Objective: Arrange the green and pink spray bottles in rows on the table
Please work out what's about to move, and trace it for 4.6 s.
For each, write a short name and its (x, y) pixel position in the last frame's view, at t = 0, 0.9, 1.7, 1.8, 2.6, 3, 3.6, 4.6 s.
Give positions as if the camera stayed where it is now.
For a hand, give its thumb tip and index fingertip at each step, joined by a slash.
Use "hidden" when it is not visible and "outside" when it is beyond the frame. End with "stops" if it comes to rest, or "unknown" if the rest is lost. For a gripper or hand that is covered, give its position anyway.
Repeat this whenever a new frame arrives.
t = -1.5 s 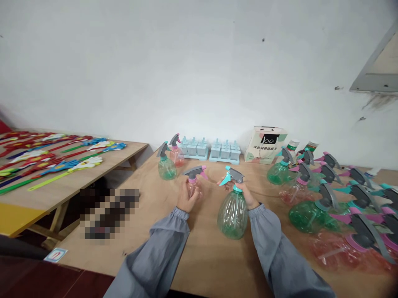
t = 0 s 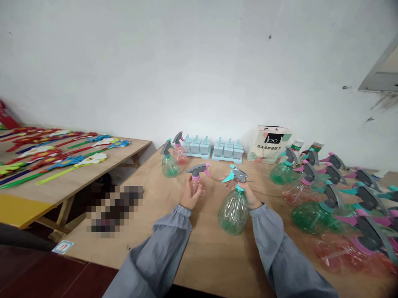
green spray bottle: (234, 206) (248, 180) (253, 180) (254, 179) (261, 165) stops
pink spray bottle: (196, 184) (196, 184) (196, 183) (197, 183) (198, 184) (215, 191) hidden (241, 201)
green spray bottle: (170, 163) (170, 163) (170, 163) (170, 163) (170, 163) (170, 163) (169, 162) (195, 182)
left hand: (200, 185)/(194, 175) (200, 186)/(194, 175) (200, 185)/(194, 175) (200, 185)/(194, 175) (204, 187)/(195, 176) (218, 200)/(209, 184) (175, 159)/(156, 155) (200, 186)/(190, 176)
right hand: (235, 182)/(224, 177) (247, 170)/(246, 169) (247, 185)/(263, 178) (248, 184)/(263, 178) (253, 173)/(272, 170) (219, 187)/(232, 172) unknown

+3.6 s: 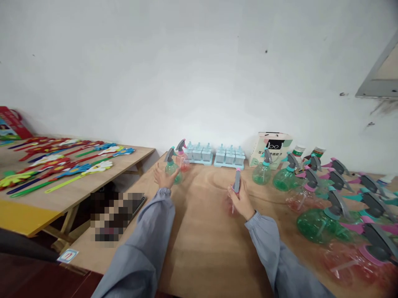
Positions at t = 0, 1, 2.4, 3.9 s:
green spray bottle: (172, 170) (198, 189) stops
left hand: (178, 167)/(159, 162) (203, 193)/(193, 183) stops

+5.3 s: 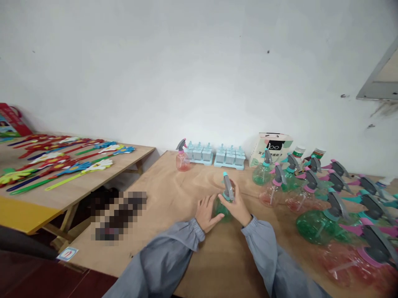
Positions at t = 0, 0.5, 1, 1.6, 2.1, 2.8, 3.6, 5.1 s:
green spray bottle: (224, 203) (229, 211) (231, 213) (235, 212) (235, 211) (233, 209) (234, 211) (237, 207)
pink spray bottle: (183, 158) (184, 163) (186, 167) (190, 194) stops
right hand: (219, 196)/(227, 180) (222, 204)/(218, 191) (223, 197)/(219, 190) (232, 193)/(228, 186) (232, 189)/(229, 185) (233, 187)/(232, 185) (230, 193)/(227, 185) (241, 184)/(241, 185)

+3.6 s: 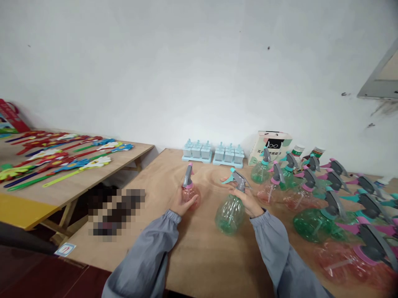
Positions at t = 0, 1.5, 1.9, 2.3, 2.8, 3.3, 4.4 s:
green spray bottle: (231, 209) (235, 204) (273, 218) (280, 214) stops
pink spray bottle: (190, 190) (189, 192) (190, 193) (191, 194) (195, 197) (201, 203) (199, 222)
left hand: (196, 195)/(189, 183) (196, 195)/(189, 184) (197, 197)/(190, 185) (198, 198)/(192, 186) (196, 197)/(194, 186) (207, 198)/(202, 174) (206, 197)/(213, 187)
right hand: (228, 190)/(225, 182) (239, 181)/(239, 183) (268, 198)/(269, 192) (275, 197)/(294, 186) (270, 215)/(305, 216) (240, 220)/(239, 212) unknown

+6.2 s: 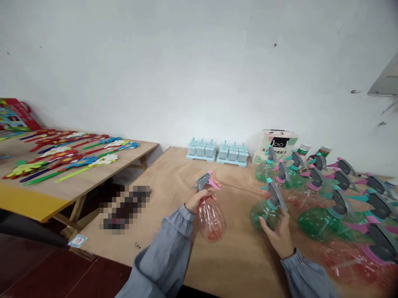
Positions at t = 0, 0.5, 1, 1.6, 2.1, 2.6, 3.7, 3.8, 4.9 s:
pink spray bottle: (278, 180) (278, 180) (278, 180) (278, 180) (278, 180) (278, 180) (278, 187) (277, 187) (254, 197)
green spray bottle: (266, 211) (263, 212) (260, 212) (260, 212) (257, 214) (251, 213) (218, 216) stops
pink spray bottle: (211, 214) (211, 214) (203, 204) (189, 194) (188, 171) (187, 155) stops
left hand: (212, 193)/(217, 183) (211, 193)/(215, 186) (209, 189)/(209, 181) (195, 188)/(182, 170) unknown

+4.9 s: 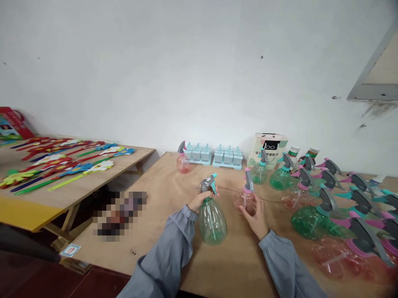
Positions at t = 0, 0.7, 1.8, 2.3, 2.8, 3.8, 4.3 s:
green spray bottle: (259, 171) (259, 171) (259, 171) (259, 171) (259, 171) (259, 168) (254, 186)
pink spray bottle: (246, 197) (245, 198) (245, 197) (244, 198) (244, 199) (214, 209) (211, 213)
green spray bottle: (212, 217) (215, 215) (171, 182) (173, 177) (174, 171) stops
left hand: (214, 196)/(218, 192) (217, 195)/(223, 190) (174, 169)/(174, 167) unknown
right hand: (241, 206)/(252, 193) (241, 207)/(251, 194) (241, 207)/(251, 195) (241, 208)/(251, 195) (238, 209)/(250, 195) (252, 165)/(267, 165) (247, 186)/(259, 180)

